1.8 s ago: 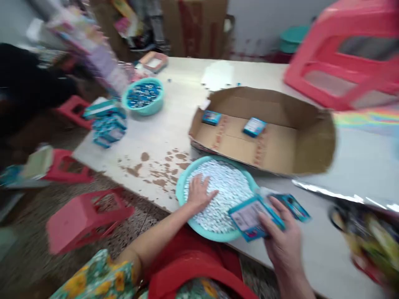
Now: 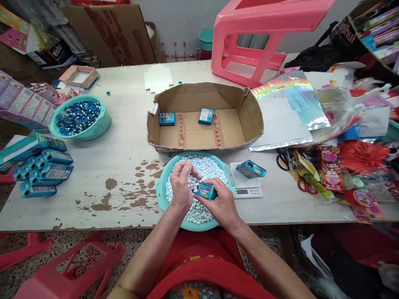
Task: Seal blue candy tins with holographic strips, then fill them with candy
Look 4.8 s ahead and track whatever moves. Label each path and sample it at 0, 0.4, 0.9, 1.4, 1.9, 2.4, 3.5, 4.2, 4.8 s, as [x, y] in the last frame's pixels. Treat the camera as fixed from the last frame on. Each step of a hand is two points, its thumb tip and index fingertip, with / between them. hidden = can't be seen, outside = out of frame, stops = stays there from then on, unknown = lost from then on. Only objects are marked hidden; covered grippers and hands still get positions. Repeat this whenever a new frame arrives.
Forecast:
blue candy tin: [205, 191] [208, 189] [212, 188] [217, 184] [226, 186] [207, 192] [219, 191] [270, 220] [250, 207]
handful of white candies: [193, 182] [197, 181] [204, 181] [201, 180] [199, 179] [196, 179] [208, 178] [195, 178] [197, 172]
left hand: [190, 163]/[192, 172] [198, 165]/[198, 172] [205, 163]/[205, 169] [207, 157]/[210, 163] [209, 178]/[206, 178] [195, 164]/[194, 166] [208, 157]/[206, 168] [200, 168]/[199, 173] [197, 158]/[197, 168]
right hand: [197, 195]/[201, 186] [199, 194]/[204, 184] [204, 192]/[209, 181] [210, 189]/[214, 179] [222, 193]/[227, 183] [202, 195]/[205, 185] [213, 191]/[217, 183] [261, 224]/[266, 216] [260, 185]/[280, 176]

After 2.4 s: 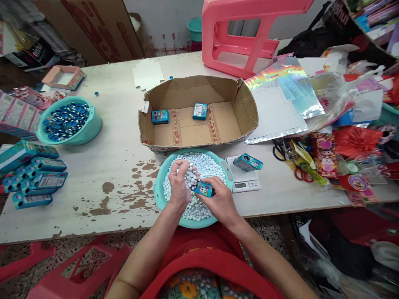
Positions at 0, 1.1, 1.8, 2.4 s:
blue candy tin: [203, 189] [214, 187] [266, 211] [247, 199]
handful of white candies: [190, 177] [202, 175] [191, 175] [193, 169]
left hand: [188, 162]/[187, 164] [200, 153]/[200, 165] [196, 165]/[195, 169] [191, 155]/[193, 164]
right hand: [199, 192]/[201, 182] [208, 188]/[212, 179] [258, 216]/[263, 207] [257, 177]/[276, 166]

